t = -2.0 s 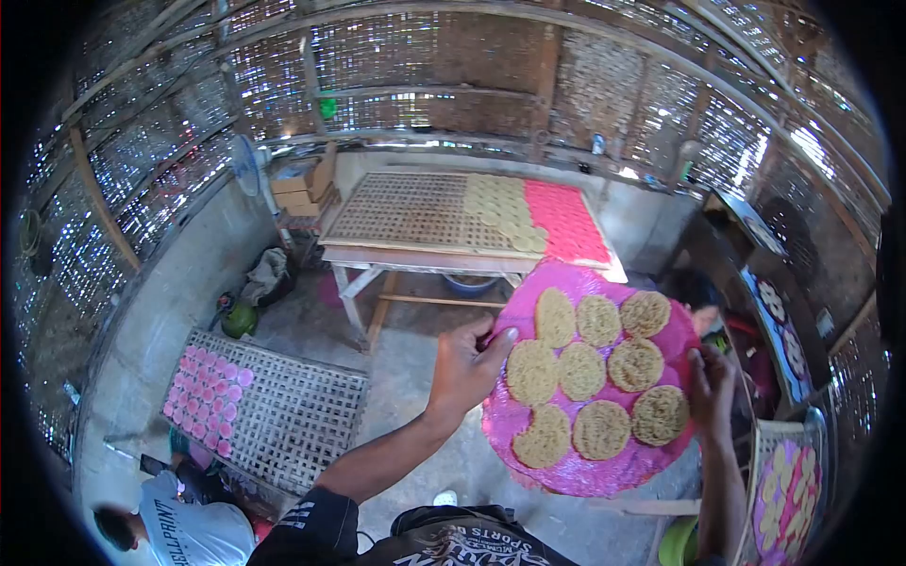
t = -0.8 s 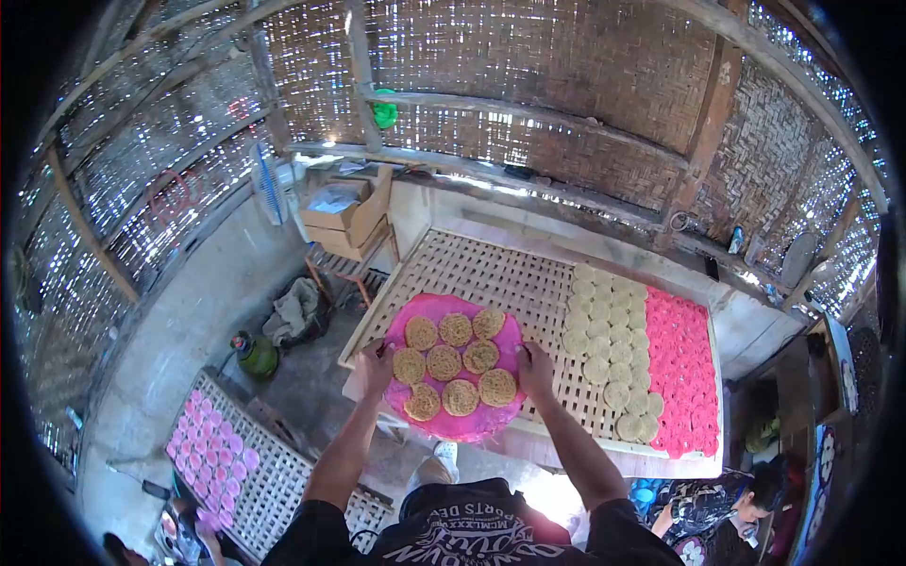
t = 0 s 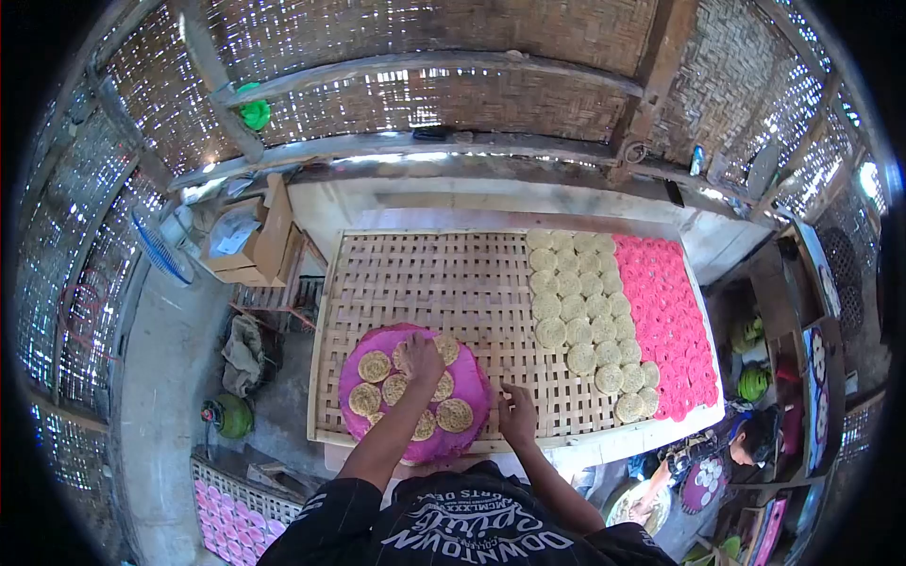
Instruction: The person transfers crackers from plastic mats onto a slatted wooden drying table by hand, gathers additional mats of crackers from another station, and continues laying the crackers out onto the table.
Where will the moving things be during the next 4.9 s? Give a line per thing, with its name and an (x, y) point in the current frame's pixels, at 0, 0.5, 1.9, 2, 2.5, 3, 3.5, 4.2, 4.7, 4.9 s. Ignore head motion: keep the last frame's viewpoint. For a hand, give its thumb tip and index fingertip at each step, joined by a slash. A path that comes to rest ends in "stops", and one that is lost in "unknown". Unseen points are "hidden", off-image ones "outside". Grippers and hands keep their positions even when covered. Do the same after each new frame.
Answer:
round yellow cracker: (403, 357) (403, 357) (403, 357) (403, 357) (403, 357) (403, 357) (413, 356) (428, 354) (567, 405) (581, 408)
round yellow cracker: (444, 350) (508, 362) (548, 354) stops
round yellow cracker: (440, 385) (440, 385) (487, 366) (511, 374) (580, 378) (588, 378) stops
round yellow cracker: (454, 415) (454, 415) (454, 415) (454, 415) (454, 415) (478, 413) (589, 403) (610, 402) stops
left hand: (435, 352)/(428, 343) (508, 389)/(511, 376) (490, 379)/(485, 366) (520, 399)/(520, 383) (454, 411)/(461, 389) (481, 423)/(473, 412) (433, 359)/(426, 339) (436, 352)/(423, 350) (428, 418)/(437, 399) (427, 419)/(434, 405)
right hand: (502, 397)/(505, 386) (520, 360)/(511, 363) (554, 354)/(562, 347) (530, 371)/(524, 373) (584, 377)/(591, 366) (546, 398)/(551, 399) (595, 403)/(600, 395) (584, 400)/(599, 397) (574, 411)/(581, 400) (584, 410)/(594, 401)

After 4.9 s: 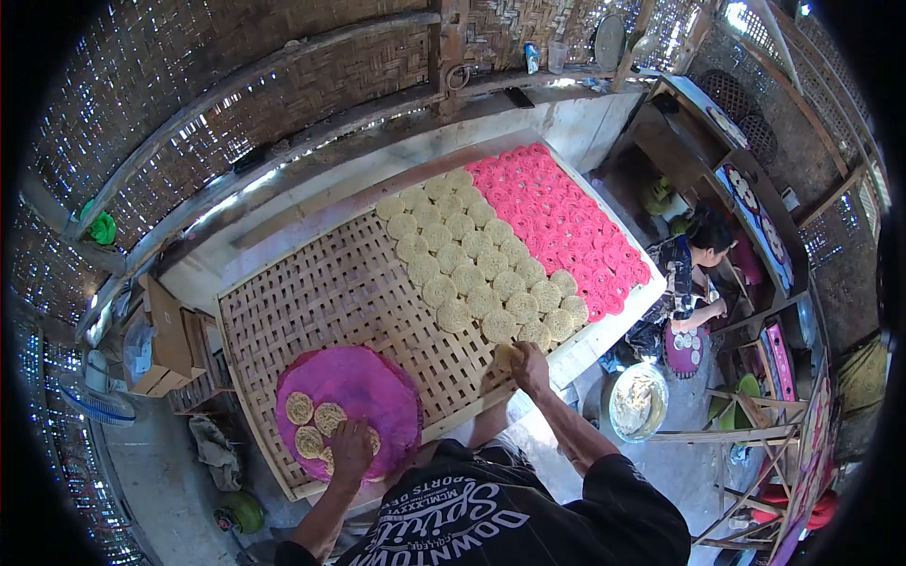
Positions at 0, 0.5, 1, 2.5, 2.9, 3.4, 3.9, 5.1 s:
round yellow cracker: (299, 408) (299, 408) (299, 408) (299, 405) (329, 377) (374, 337) (359, 225) (364, 222)
round yellow cracker: (309, 441) (309, 441) (309, 441) (309, 441) (309, 441) (302, 439) (296, 435) (338, 237)
round yellow cracker: (330, 417) (330, 417) (338, 414) (482, 374) stops
round yellow cracker: (369, 441) (378, 457) (456, 356) (469, 328) stops
left hand: (368, 440)/(367, 424) (387, 461)/(383, 450) (337, 415)/(329, 397) (309, 417)/(299, 400) (246, 398)/(245, 395) (325, 420)/(304, 414) (307, 438)/(293, 430) (338, 457)/(315, 453)
right hand: (510, 358)/(516, 345) (455, 402)/(464, 392) (456, 356)/(456, 345) (489, 372)/(490, 358) (438, 387)/(440, 372) (372, 326)/(373, 319) (361, 223)/(357, 214) (340, 238)/(339, 229)

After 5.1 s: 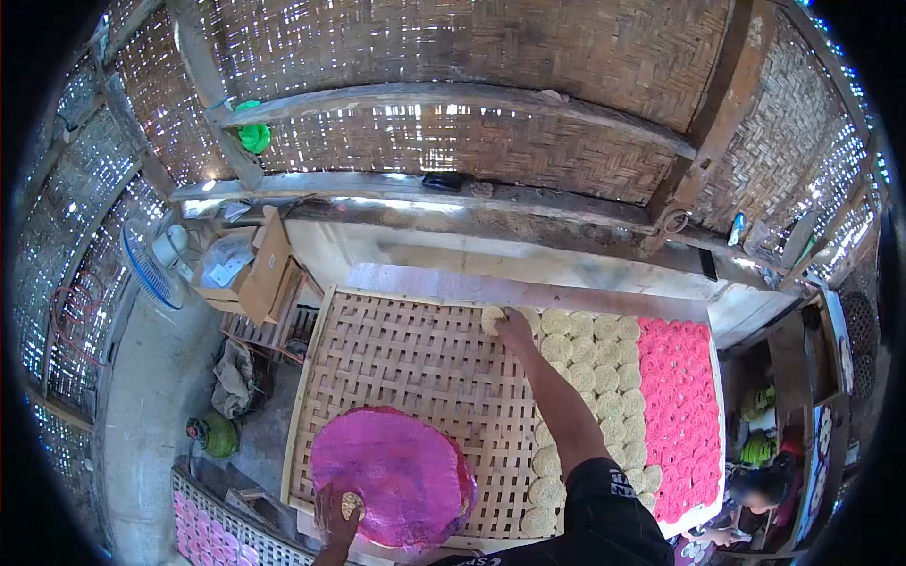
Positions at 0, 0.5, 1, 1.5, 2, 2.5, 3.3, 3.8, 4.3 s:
pink-purple plastic mat: (391, 475) (391, 475) (391, 475) (391, 475) (387, 478) (539, 438) (617, 458) stops
notched yellow cracker: (351, 505) (352, 524) (480, 407) (524, 347) stops
round yellow cracker: hidden hidden hidden hidden hidden (431, 467) (446, 469) (503, 385) (492, 344)
left hand: (360, 511)/(341, 493) (360, 529)/(347, 519) (455, 493)/(447, 459) (358, 469)/(319, 447) (359, 474)/(334, 454) (382, 485)/(371, 467) (442, 482)/(443, 468) (402, 453)/(386, 434) (400, 446)/(388, 431)
right hand: (495, 322)/(497, 311) (464, 392)/(469, 381) (486, 405)/(487, 397) (529, 349)/(542, 336) (437, 457)/(446, 448) (603, 476)/(600, 478) (469, 492)/(465, 491) (504, 384)/(507, 373) (495, 344)/(500, 326)

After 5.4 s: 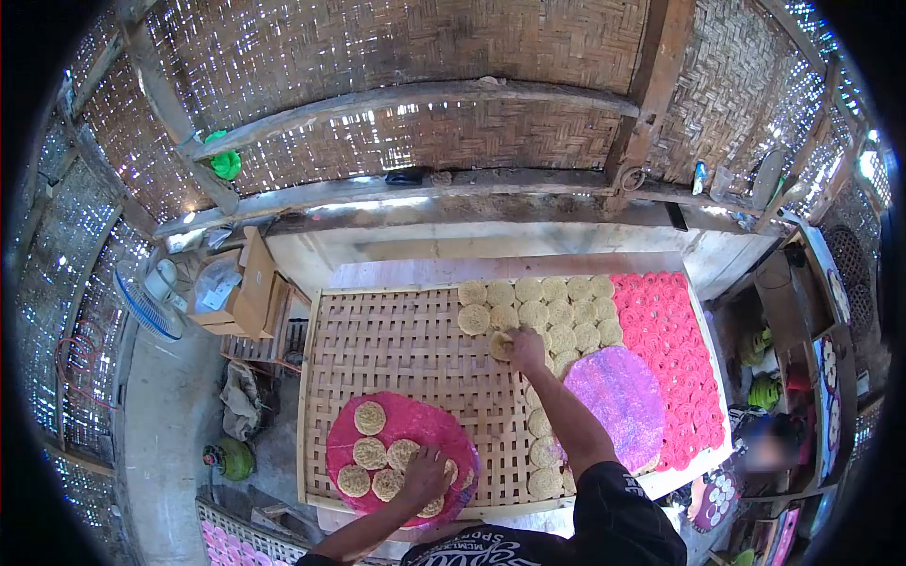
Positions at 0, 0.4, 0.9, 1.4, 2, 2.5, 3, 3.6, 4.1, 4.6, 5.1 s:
round yellow cracker: (369, 417) (369, 417) (369, 417) (369, 417) (369, 417) (369, 417) (457, 421) (469, 374) stops
round yellow cracker: (369, 453) (369, 453) (369, 453) (369, 453) (369, 453) (369, 453) (369, 453) (370, 453) (387, 468) (495, 415) (507, 401)
round yellow cracker: (403, 454) (403, 454) (403, 454) (410, 456) (504, 397) (504, 371) stops
round yellow cracker: (447, 471) (451, 476) (485, 387) (472, 347) stops
left hand: (450, 474)/(444, 457) (453, 488)/(455, 470) (415, 452)/(406, 432) (405, 459)/(402, 443) (383, 427)/(369, 416) (367, 422)/(351, 407) (453, 466)/(451, 445) (366, 454)/(360, 442) (392, 475)/(380, 465) (425, 507)/(429, 487) (428, 512)/(423, 505)
right hand: (506, 344)/(509, 334) (482, 419)/(494, 417) (487, 384)/(489, 375) (476, 341)/(481, 324) (502, 396)/(501, 392) (505, 373)/(517, 359) (452, 415)/(453, 417) (475, 374)/(483, 357) (431, 465)/(438, 453) (502, 417)/(504, 406) (514, 404)/(526, 389)

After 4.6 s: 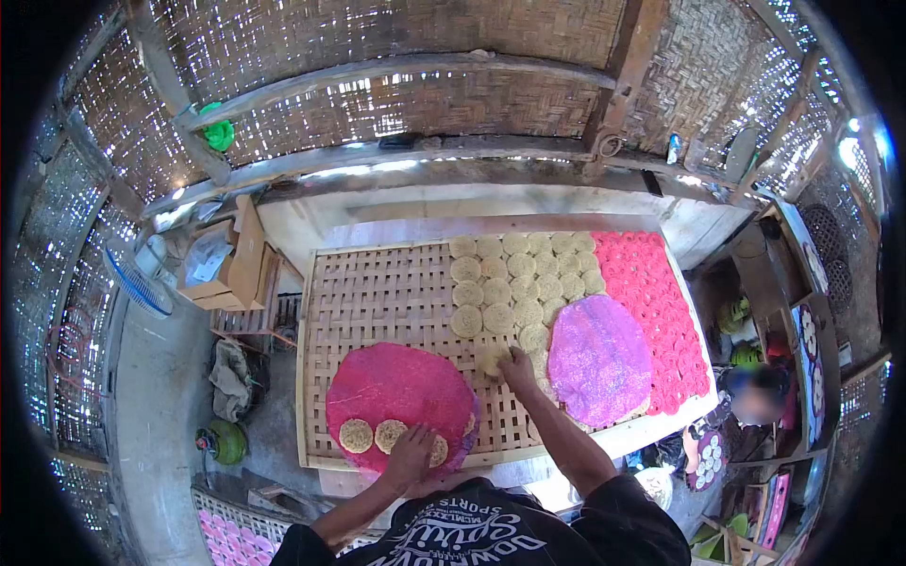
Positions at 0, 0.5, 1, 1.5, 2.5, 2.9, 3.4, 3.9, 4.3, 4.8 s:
round yellow cracker: (491, 359) (502, 344) stops
round yellow cracker: (355, 436) (355, 436) (355, 436) (355, 436) (359, 437) (368, 447) (417, 465) (503, 435) (513, 436) (513, 437)
round yellow cracker: (391, 436) (391, 436) (391, 436) (399, 441) (508, 405) stops
round yellow cracker: (435, 450) (434, 456) (498, 392) (510, 374) stops
left hand: (431, 454)/(434, 432) (435, 457)/(429, 451) (433, 440)/(423, 417) (396, 439)/(392, 430) (355, 445)/(350, 422) (370, 455)/(363, 448) (422, 476)/(415, 462) (374, 437)/(343, 410) (360, 422)/(337, 399) (367, 425)/(344, 398)
right hand: (499, 359)/(500, 350) (510, 345)/(521, 330) (497, 391)/(498, 387) (513, 376)/(529, 359) (514, 406)/(524, 394) (483, 432)/(497, 424) (422, 458)/(420, 464) (514, 435)/(516, 432) (515, 437)/(527, 428) (476, 419)/(471, 413)

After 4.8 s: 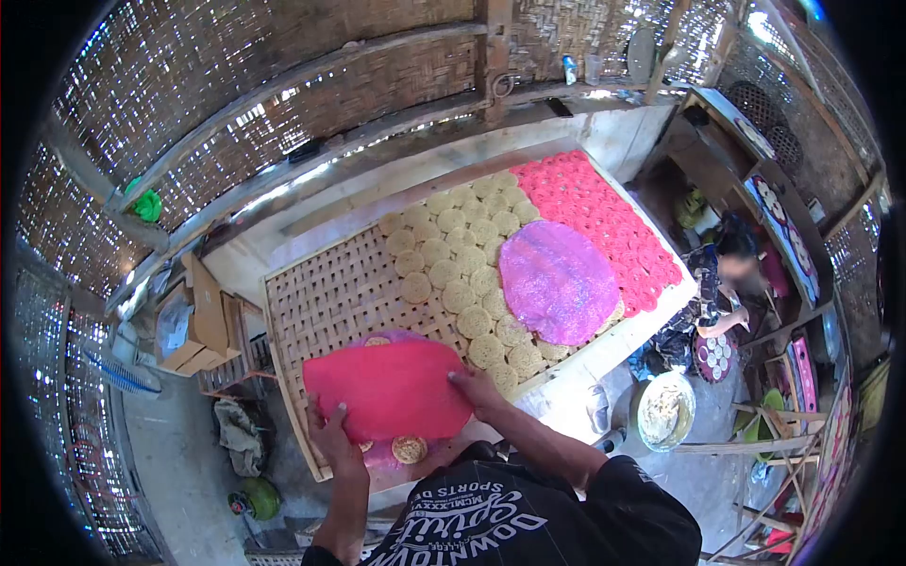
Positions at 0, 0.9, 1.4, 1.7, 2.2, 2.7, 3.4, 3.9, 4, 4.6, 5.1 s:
red plastic mat: (388, 389) (565, 285) stops
purple plastic mat: (389, 456) (389, 456) (389, 456) (389, 456) (389, 456) (389, 456) (386, 398) (330, 399) stops
round yellow cracker: hidden (413, 356) (418, 349) (463, 341) (424, 313) stops
round yellow cracker: hidden (437, 382) (437, 382) (437, 382) (438, 380) (460, 366) (466, 350) (432, 343) stops
round yellow cracker: hidden (377, 353) (377, 353) (377, 353) (377, 353) (377, 353) (375, 354) (353, 386) (353, 386) (358, 382) (448, 368)
left hand: (346, 408)/(319, 391) (407, 368)/(398, 361) (417, 356)/(409, 350) (468, 351)/(453, 334) (433, 388)/(423, 374) (465, 384)/(457, 371) (320, 388)/(318, 387) (327, 416)/(306, 402) (350, 401)/(334, 383) (368, 389)/(358, 380) (370, 427)/(365, 409)
right hand: (450, 372)/(445, 369) (620, 293)/(641, 290) (509, 342)/(513, 323) (456, 324)/(454, 328) (426, 311)/(433, 302) (461, 360)/(464, 369) (470, 347)/(474, 340) (436, 337)/(438, 332) (438, 334)/(441, 325) (405, 395)/(414, 391) (451, 370)/(457, 356)

